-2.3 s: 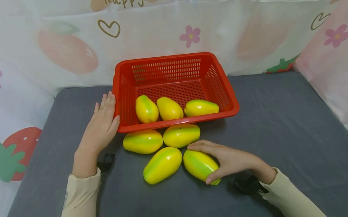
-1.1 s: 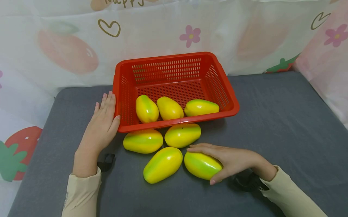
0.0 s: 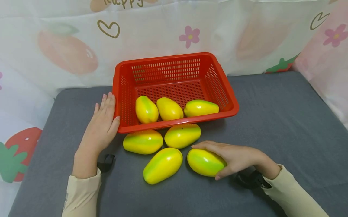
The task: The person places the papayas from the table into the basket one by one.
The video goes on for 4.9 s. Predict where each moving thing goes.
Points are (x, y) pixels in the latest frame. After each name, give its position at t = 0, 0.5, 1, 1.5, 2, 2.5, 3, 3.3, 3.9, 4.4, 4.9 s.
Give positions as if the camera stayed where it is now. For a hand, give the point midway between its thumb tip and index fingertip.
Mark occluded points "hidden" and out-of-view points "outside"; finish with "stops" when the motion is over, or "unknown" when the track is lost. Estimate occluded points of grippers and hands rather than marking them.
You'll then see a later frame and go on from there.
yellow-green papaya: (207, 163) (213, 151) (212, 131) (207, 109) (205, 100) (204, 88) (202, 83) (202, 83) (198, 87) (198, 89) (196, 91)
right hand: (200, 157) (205, 147) (205, 127) (201, 104) (200, 94) (198, 84) (197, 79) (196, 80) (194, 82) (192, 86) (193, 90)

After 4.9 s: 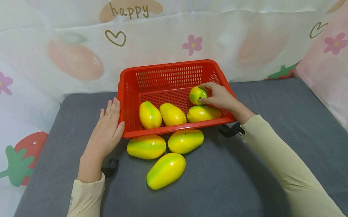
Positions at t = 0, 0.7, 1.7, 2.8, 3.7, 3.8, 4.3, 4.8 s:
right hand: (195, 95) (197, 93) (204, 98) (209, 128) (201, 134) (201, 134) (198, 134) (196, 136)

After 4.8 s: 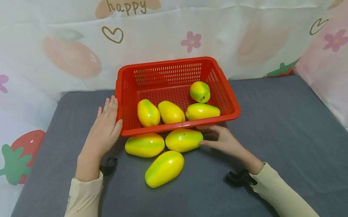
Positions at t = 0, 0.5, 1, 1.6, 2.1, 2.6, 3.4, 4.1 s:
yellow-green papaya: (184, 140) (183, 141) (189, 141) (196, 143) (197, 143) (200, 146) (189, 120) (185, 93)
right hand: (195, 134) (187, 135) (192, 138) (197, 139) (196, 140) (199, 142) (192, 118) (186, 92)

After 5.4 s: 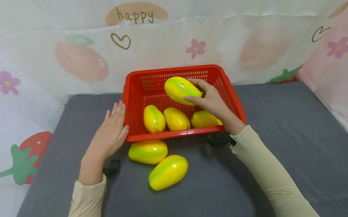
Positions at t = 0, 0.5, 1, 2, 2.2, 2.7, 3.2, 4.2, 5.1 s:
yellow-green papaya: (183, 91) (183, 95) (184, 99) (185, 102) stops
right hand: (183, 91) (183, 93) (183, 98) (184, 101) (185, 100) (184, 98) (182, 110) (171, 160) (170, 165)

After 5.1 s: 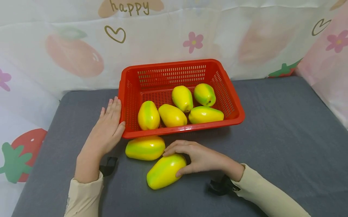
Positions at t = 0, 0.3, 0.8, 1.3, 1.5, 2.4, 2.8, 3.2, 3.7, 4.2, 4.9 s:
yellow-green papaya: (166, 171) (168, 175) (168, 177) (168, 176) (168, 175) (170, 166) (171, 159) (174, 148) (170, 131) (168, 109) (166, 94)
right hand: (168, 162) (168, 167) (168, 170) (167, 170) (167, 169) (171, 161) (173, 155) (175, 145) (173, 128) (171, 109) (167, 91)

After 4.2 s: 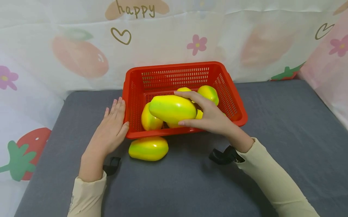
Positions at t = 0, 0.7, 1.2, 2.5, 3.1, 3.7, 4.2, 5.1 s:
yellow-green papaya: (172, 110) (170, 94) (164, 91) (163, 94) (164, 97) stops
right hand: (175, 109) (171, 93) (165, 89) (161, 92) (161, 95) (163, 92) (167, 98) (163, 139)

